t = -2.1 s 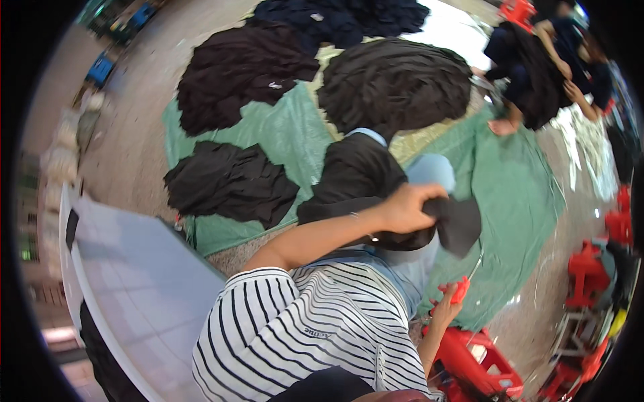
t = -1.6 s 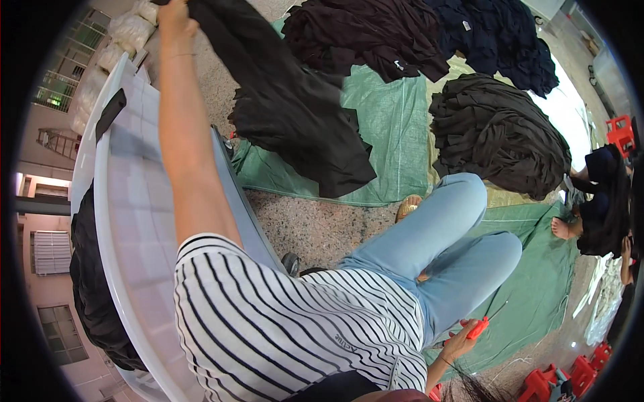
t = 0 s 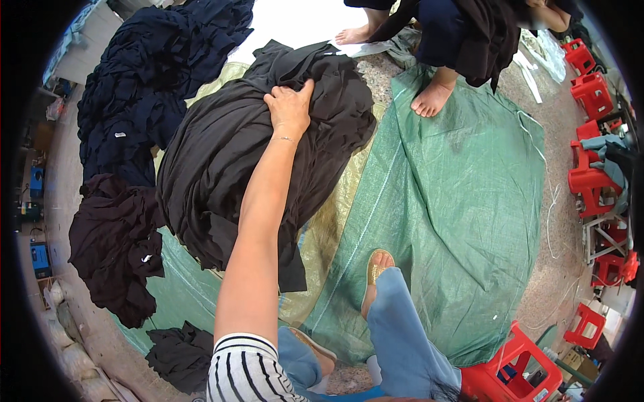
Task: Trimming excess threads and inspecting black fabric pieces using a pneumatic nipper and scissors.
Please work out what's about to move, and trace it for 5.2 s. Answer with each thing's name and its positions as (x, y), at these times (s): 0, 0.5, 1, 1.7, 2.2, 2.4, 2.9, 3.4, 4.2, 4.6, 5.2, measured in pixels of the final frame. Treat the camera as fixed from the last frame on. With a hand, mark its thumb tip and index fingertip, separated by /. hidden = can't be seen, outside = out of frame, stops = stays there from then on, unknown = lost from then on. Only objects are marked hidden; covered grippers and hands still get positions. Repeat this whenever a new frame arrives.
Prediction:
red-handled thread trimmer: hidden hidden (454, 382) (485, 380) outside outside (472, 398) (470, 373) hidden hidden outside
bundle of black garments: (257, 156) (181, 166) (111, 368) outside outside outside outside outside outside stops
left hand: (310, 107)/(321, 76) (168, 140)/(157, 132) (191, 376)/(158, 338) outside (400, 399)/(408, 400) outside outside outside unknown
right hand: (377, 258)/(382, 247) (413, 342)/(423, 332) (440, 388)/(446, 375) (473, 388)/(481, 370) outside outside outside/(466, 390) (452, 384)/(461, 369) unknown

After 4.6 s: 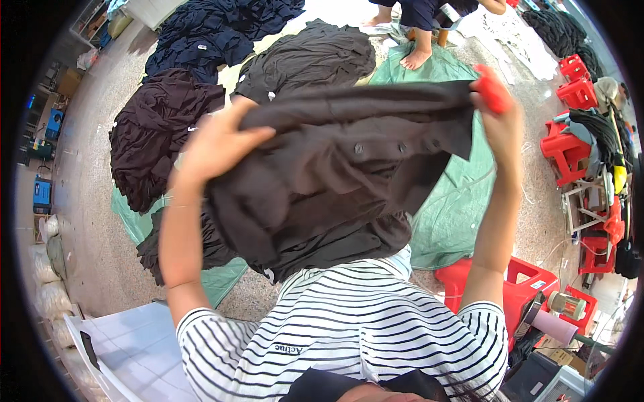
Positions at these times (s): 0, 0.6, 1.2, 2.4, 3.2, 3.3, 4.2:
red-handled thread trimmer: (490, 90) (411, 215) (410, 209) (428, 211) (445, 217) (442, 219) (405, 240)
black buttoned shirt: (337, 161) (335, 182) (336, 181) (342, 179) (350, 172) (348, 175) (334, 184)
left hand: (257, 133)/(256, 110) (353, 153)/(358, 147) (353, 149)/(353, 147) (378, 147)/(381, 141) (379, 200)/(381, 179) (365, 212)/(369, 192) (365, 160)/(348, 153)
right hand: (475, 98)/(480, 85) (402, 222)/(416, 214) (403, 219)/(421, 219) (425, 219)/(440, 223) (435, 223)/(447, 224) (433, 225)/(445, 226) (400, 248)/(415, 245)

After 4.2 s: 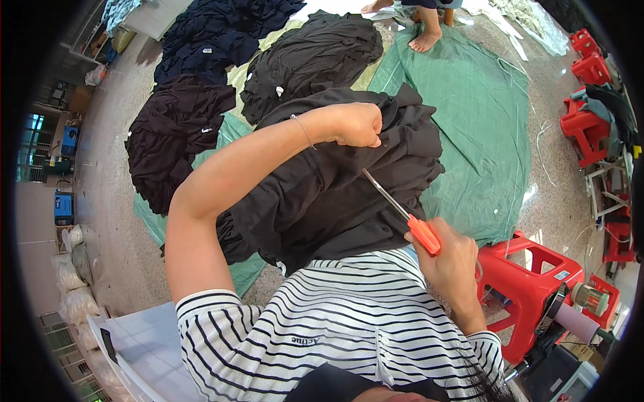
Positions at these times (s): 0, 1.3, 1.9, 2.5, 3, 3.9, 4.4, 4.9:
red-handled thread trimmer: (417, 227) (432, 218) (488, 206) (480, 196) (478, 198) (484, 179) (464, 156) (567, 206)
black buttoned shirt: (342, 171) (351, 172) (363, 126) (241, 71) outside (401, 70) stops
black buttoned shirt: hidden hidden hidden (374, 155) (374, 155) (383, 160) (357, 159) (382, 160)
left hand: (375, 145)/(357, 139) (381, 142)/(379, 143) (368, 76)/(363, 75) outside unknown
right hand: (411, 235)/(427, 232) (425, 225)/(439, 225) (474, 206)/(482, 207) (471, 199)/(478, 200) (471, 199)/(476, 204) (467, 179)/(474, 169) (453, 160)/(462, 153) (547, 192)/(562, 180)

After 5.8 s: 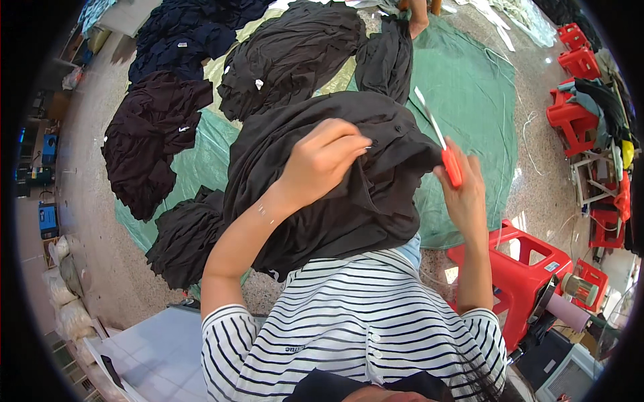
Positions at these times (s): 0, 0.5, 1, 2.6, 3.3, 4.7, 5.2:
red-handled thread trimmer: (448, 158) (421, 218) (445, 201) (426, 166) (446, 207) (440, 241) (431, 244)
left hand: (359, 150)/(365, 142) (366, 146)/(369, 139) (389, 124)/(395, 116) (371, 117)/(368, 106) (358, 178)/(386, 164) (383, 175)/(379, 167) (386, 152)/(373, 165)
right hand: (435, 171)/(451, 142) (413, 233)/(428, 230) (432, 214)/(446, 215) (421, 180)/(437, 182) (434, 217)/(447, 216) (426, 251)/(438, 248) (422, 253)/(434, 250)

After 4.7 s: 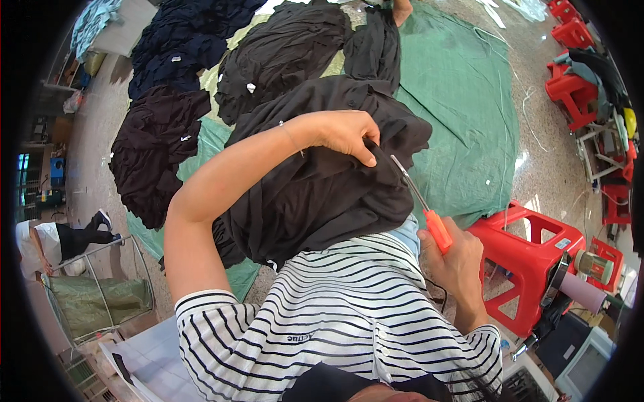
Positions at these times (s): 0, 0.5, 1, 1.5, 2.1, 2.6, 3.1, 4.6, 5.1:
red-handled thread trimmer: (434, 221) (424, 225) (434, 213) (454, 206) (485, 183) (473, 174) (468, 172) (542, 160) (596, 140)
black buttoned shirt: (332, 166) (330, 158) (326, 159) (325, 157) (323, 154) (231, 82) outside (365, 47) (365, 47)
black buttoned shirt: hidden hidden hidden hidden hidden (332, 162) (332, 162) (358, 136) (343, 231)
left hand: (369, 160)/(366, 153) (371, 137)/(359, 151) (366, 130)/(370, 138) (369, 117)/(365, 127) (388, 164)/(423, 135) outside outside (323, 168)/(309, 137) (198, 280)/(185, 234)
right hand: (419, 233)/(432, 229) (414, 235)/(428, 232) (418, 226)/(432, 223) (438, 215)/(446, 204) (471, 183)/(479, 174) (463, 174)/(469, 168) (455, 170)/(464, 163) (505, 147)/(522, 130) (564, 121)/(576, 104)

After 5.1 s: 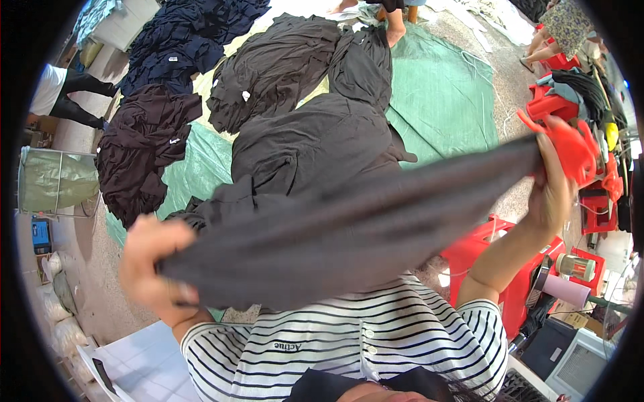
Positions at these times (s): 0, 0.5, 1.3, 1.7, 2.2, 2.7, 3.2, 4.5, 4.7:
red-handled thread trimmer: (572, 151) (546, 95) (448, 151) (440, 127) (474, 170) (375, 225) (360, 223) (400, 227) (391, 229)
black buttoned shirt: (347, 231) (284, 131) (322, 165) (322, 170) (321, 185) (311, 182) (303, 184) (321, 182) (320, 186)
left hand: (206, 273)/(188, 227) (117, 224)/(90, 215) (283, 171)/(276, 166) (249, 180)/(241, 167) (240, 243)/(236, 233) (309, 152)/(306, 149) (166, 83)/(139, 72) (335, 167)/(341, 155) (335, 164)/(338, 161)
right hand: (543, 136)/(554, 122) (508, 82)/(523, 67) (434, 164)/(442, 148) (424, 143)/(433, 123) (460, 181)/(469, 162) (374, 236)/(365, 207) (359, 227)/(354, 207) (392, 241)/(404, 224) (385, 243)/(398, 226)

